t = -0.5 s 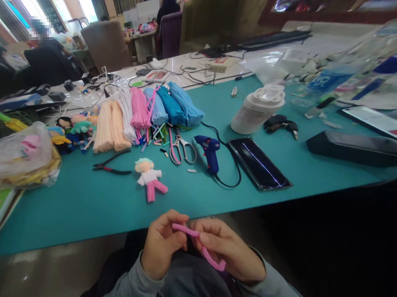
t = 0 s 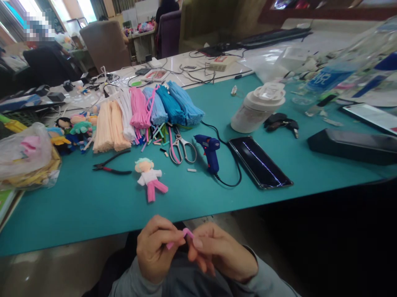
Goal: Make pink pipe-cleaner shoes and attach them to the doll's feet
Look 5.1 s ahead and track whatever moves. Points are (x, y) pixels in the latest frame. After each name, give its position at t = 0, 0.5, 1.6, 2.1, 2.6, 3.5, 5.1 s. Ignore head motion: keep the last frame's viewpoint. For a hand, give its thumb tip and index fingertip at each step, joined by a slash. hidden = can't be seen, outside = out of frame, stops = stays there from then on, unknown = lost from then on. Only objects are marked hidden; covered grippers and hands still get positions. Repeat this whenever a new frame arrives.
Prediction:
short bent pink pipe cleaner: (187, 234) (186, 236) (182, 237) (182, 239) (188, 232) (194, 231) (148, 202)
left hand: (181, 236)/(186, 237) (182, 235)/(180, 235) (189, 238)/(184, 232) (178, 230)/(177, 232) (167, 226)/(164, 219) (180, 239)/(183, 241) (126, 207)/(127, 208)
right hand: (190, 236)/(188, 261) (192, 243)/(193, 262) (194, 246)/(200, 266) (193, 244)/(190, 260) (191, 235)/(196, 246) (197, 210)/(205, 230) unknown

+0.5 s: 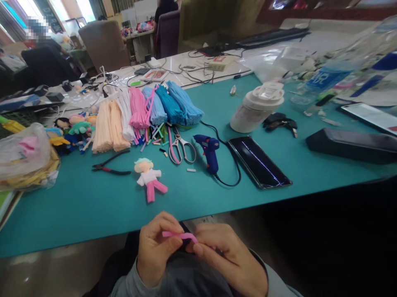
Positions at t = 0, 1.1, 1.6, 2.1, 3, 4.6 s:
short bent pink pipe cleaner: (186, 237) (181, 237) (182, 239) (188, 232) (194, 231) (147, 202)
left hand: (182, 235)/(180, 235) (189, 238)/(183, 233) (178, 230)/(177, 232) (167, 226)/(163, 220) (180, 239)/(183, 241) (125, 207)/(127, 209)
right hand: (192, 244)/(193, 262) (194, 247)/(200, 266) (192, 245)/(190, 261) (190, 235)/(196, 246) (197, 211)/(205, 230) unknown

